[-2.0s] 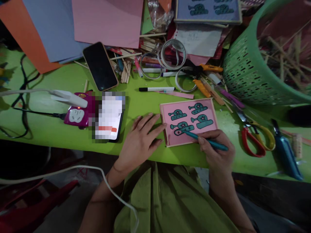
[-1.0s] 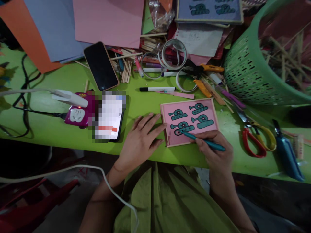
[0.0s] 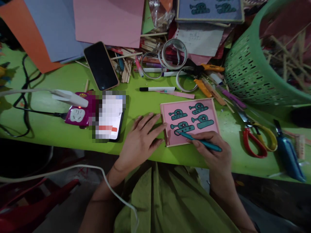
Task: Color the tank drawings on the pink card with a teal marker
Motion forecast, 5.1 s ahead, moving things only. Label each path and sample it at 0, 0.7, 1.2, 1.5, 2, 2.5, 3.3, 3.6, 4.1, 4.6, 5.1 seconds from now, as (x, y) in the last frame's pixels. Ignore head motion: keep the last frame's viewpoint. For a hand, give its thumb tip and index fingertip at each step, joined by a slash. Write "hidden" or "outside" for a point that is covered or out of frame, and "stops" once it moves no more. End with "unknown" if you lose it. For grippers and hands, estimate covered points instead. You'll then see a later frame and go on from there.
teal marker: (202, 142) (201, 142) (203, 142) (205, 142) (203, 141) (207, 142) (208, 142) (207, 142) (207, 142) (208, 142) (204, 144)
right hand: (191, 141)/(193, 139) (191, 141)/(192, 140) (193, 140)/(195, 139) (195, 139)/(197, 139) (192, 140)/(194, 139) (196, 140)/(198, 140) (197, 139)/(200, 139) (196, 139)/(198, 139) (196, 140)/(198, 140) (196, 140)/(199, 140) (194, 142)/(196, 142)

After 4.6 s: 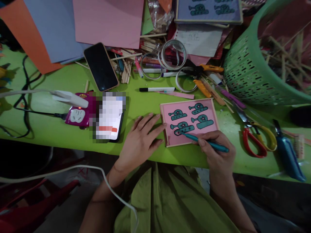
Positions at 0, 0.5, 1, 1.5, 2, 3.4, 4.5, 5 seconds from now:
teal marker: (207, 142) (204, 144) (206, 143) (203, 143) (200, 142) (204, 141) stops
right hand: (196, 140)/(199, 140) (193, 142)/(196, 142) (195, 141)/(198, 141) (193, 143)/(195, 142) (190, 142)/(192, 140) (194, 140)/(196, 140) (193, 142)/(195, 141) (192, 142)/(194, 140)

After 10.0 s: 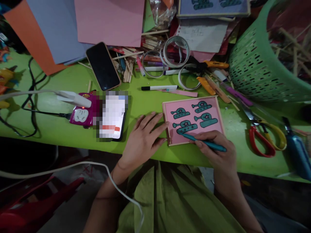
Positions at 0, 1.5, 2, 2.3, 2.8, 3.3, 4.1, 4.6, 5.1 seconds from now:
teal marker: (204, 142) (209, 140) (209, 140) (211, 141) (215, 140) (216, 140) (216, 139) (221, 137) (219, 136)
right hand: (194, 141)/(196, 140) (197, 138)/(200, 137) (198, 139)/(200, 139) (199, 138)/(202, 139) (203, 135)/(205, 137) unknown

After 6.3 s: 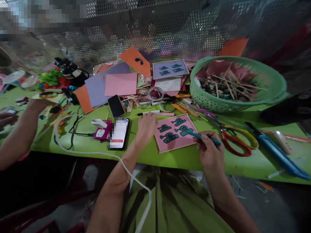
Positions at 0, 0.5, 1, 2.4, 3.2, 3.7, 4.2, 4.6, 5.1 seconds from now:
teal marker: (203, 138) (208, 135) (206, 99) (219, 102) (221, 106) (222, 106) (224, 105) (224, 106) (221, 107)
pink framed card with tank drawings: (175, 132) (174, 129) hidden (170, 125) (169, 123) (167, 118) (166, 117) (175, 129) (177, 131)
left hand: (160, 122)/(157, 116) (159, 115)/(156, 110) unknown
right hand: (200, 134)/(201, 137) (207, 133)/(203, 129) (193, 104)/(198, 99) (202, 107)/(215, 97) (225, 105)/(217, 101) (227, 106)/(218, 104) (229, 106)/(219, 112) (228, 106)/(218, 106) (221, 106)/(214, 106)

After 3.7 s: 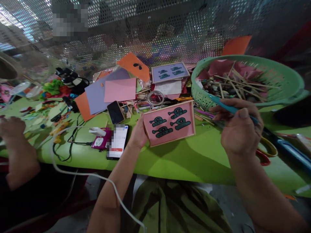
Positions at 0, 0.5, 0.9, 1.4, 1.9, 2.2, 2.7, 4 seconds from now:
teal marker: (232, 110) (234, 110) (235, 110) (230, 111) (220, 147) (209, 152) (207, 153) (206, 155)
pink framed card with tank drawings: (169, 124) (167, 123) (179, 136) stops
left hand: (145, 110)/(154, 108) (144, 109)/(152, 106) (157, 119)/(159, 116) (160, 129)/(161, 122) (164, 166)/(170, 159) (164, 164)/(169, 159) stops
right hand: (238, 110)/(227, 108) (241, 111)/(229, 117) (239, 110)/(228, 111) (231, 110)/(222, 110) (209, 144)/(212, 143) (196, 149)/(202, 152) (194, 151)/(200, 153) (194, 153)/(200, 154)

